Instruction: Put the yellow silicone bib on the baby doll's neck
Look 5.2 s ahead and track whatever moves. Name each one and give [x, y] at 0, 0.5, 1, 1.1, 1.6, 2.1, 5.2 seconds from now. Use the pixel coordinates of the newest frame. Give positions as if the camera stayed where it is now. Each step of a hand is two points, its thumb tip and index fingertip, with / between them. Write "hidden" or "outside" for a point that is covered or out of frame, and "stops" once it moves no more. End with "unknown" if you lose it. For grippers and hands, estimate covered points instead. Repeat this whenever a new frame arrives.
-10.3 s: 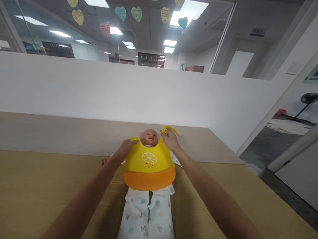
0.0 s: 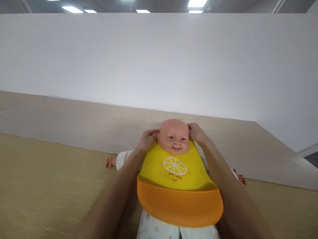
yellow silicone bib with orange pocket: [176, 181] [173, 174] [173, 172] [172, 171] [171, 168] stops
left hand: [162, 135]/[163, 133] [156, 139]/[163, 138] [157, 139]/[162, 140] [157, 139]/[162, 141] [159, 141]/[161, 141] [155, 143]/[155, 142] [137, 220]/[147, 207]
right hand: [184, 133]/[180, 134] [181, 138]/[177, 137] [180, 140]/[176, 139] [180, 140]/[177, 139] [184, 145]/[180, 143] [188, 147]/[188, 140] unknown

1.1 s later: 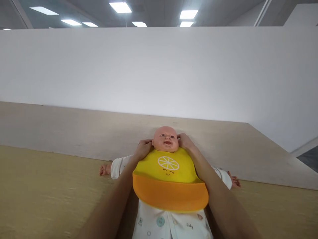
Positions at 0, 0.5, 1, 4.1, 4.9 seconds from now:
left hand: [153, 145]/[158, 146] [155, 146]/[157, 146] [150, 148]/[151, 148] [132, 230]/[143, 215] [123, 235]/[134, 226]
right hand: [177, 144]/[173, 144] [179, 149]/[176, 147] [183, 151]/[183, 144] unknown

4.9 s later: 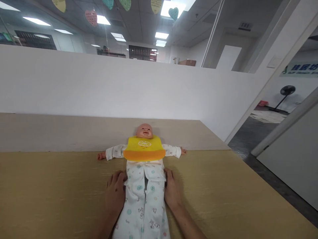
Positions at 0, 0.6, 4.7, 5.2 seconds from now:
right hand: [166, 183]/[163, 171] [165, 184]/[162, 171] [167, 185]/[163, 176] [171, 161]/[169, 158]

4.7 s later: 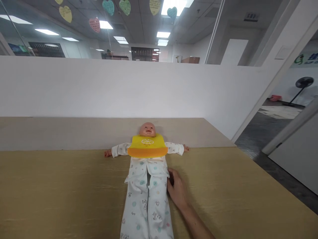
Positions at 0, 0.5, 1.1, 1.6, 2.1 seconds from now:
yellow silicone bib with orange pocket: [147, 146] [147, 146] [149, 148] [148, 163] [149, 208]
baby doll in white pajamas: [148, 130] [148, 130] [148, 129] [148, 137] [149, 166]
right hand: [169, 180]/[166, 172] [174, 157]/[172, 154] [159, 130]/[157, 133] [161, 138]/[157, 137] [167, 165]/[163, 161]

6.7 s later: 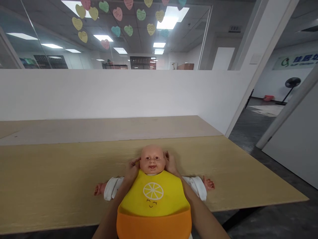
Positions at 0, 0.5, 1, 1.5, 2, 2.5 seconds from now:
left hand: [142, 162]/[145, 159] [142, 164]/[146, 164] [142, 165]/[146, 165] [142, 166]/[146, 166] [134, 160]/[134, 156] [138, 169]/[140, 155]
right hand: [162, 154]/[163, 159] [162, 157]/[161, 160] [162, 160]/[163, 160] [162, 163]/[163, 162] [171, 151]/[171, 149] [143, 167]/[147, 167]

